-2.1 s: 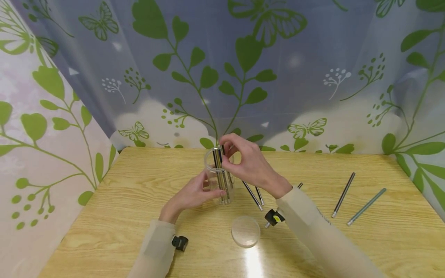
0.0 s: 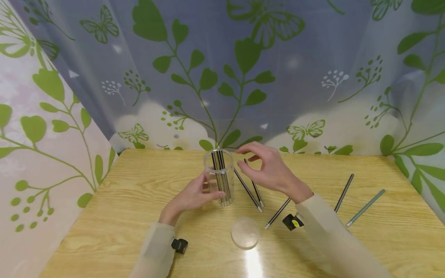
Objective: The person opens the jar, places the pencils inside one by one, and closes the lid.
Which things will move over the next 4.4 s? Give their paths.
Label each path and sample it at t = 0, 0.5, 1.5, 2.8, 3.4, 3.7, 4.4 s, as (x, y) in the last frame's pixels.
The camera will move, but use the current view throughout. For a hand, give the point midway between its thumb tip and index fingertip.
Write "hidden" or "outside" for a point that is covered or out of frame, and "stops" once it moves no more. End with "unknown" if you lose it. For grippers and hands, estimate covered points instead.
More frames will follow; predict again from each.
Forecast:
black and gold striped pencil: (280, 212) (280, 212) (282, 209) (289, 209) (303, 212) (303, 212) (306, 202)
right hand: (237, 158) (253, 166) (285, 191) (290, 194) (293, 194) (293, 192) (300, 179)

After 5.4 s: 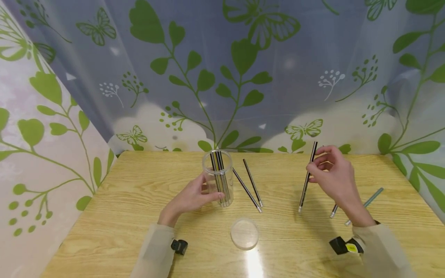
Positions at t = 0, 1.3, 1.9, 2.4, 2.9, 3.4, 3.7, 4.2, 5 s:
black and gold striped pencil: (308, 177) (302, 150) (299, 140) (295, 132) (288, 127) (269, 125) (260, 125) (245, 133) (228, 151)
right hand: (308, 159) (304, 136) (303, 129) (301, 123) (294, 119) (275, 119) (267, 120) (250, 128) (228, 141)

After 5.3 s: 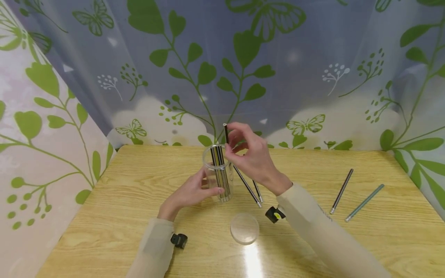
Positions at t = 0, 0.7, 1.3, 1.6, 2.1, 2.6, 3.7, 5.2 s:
black and gold striped pencil: (227, 148) (226, 159) (225, 171) (224, 172) (223, 172) hidden hidden hidden
black pencil with silver end: (257, 188) (257, 188) (257, 188) (257, 188) (257, 188) (257, 188) (257, 188) (269, 151)
right hand: (228, 137) (224, 140) (224, 152) (223, 151) (220, 149) (222, 148) (250, 164) (267, 147)

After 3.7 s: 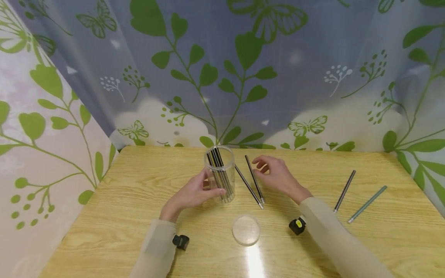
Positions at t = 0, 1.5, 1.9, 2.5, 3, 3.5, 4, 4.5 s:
black pencil with silver end: (255, 179) (271, 153) (274, 134) (268, 117) (260, 111) (244, 116) (238, 124) (229, 135)
right hand: (252, 165) (268, 148) (272, 131) (268, 114) (260, 111) (244, 115) (237, 122) (229, 124)

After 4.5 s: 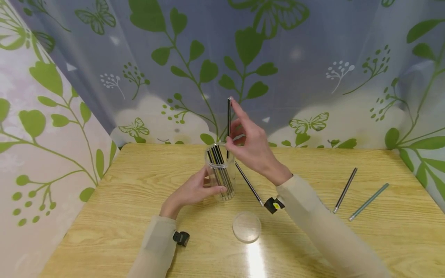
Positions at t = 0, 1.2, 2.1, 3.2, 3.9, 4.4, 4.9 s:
black pencil with silver end: (229, 131) (226, 164) (225, 170) hidden hidden hidden hidden
dark blue striped pencil: (250, 183) (250, 183) (250, 183) (250, 183) (250, 183) (250, 185) (267, 187)
right hand: (230, 121) (221, 147) (222, 147) (244, 153) (251, 172) (250, 180) (264, 186)

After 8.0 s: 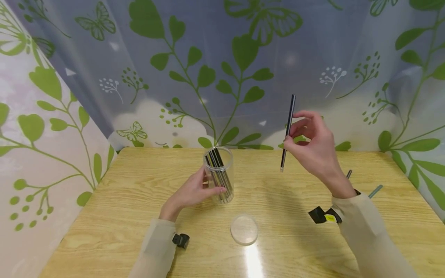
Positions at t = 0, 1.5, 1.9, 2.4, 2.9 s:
dark blue striped pencil: (288, 133) (263, 120) (251, 121) (245, 124) (234, 136)
right hand: (287, 129) (265, 114) (255, 116) (253, 114) (240, 126)

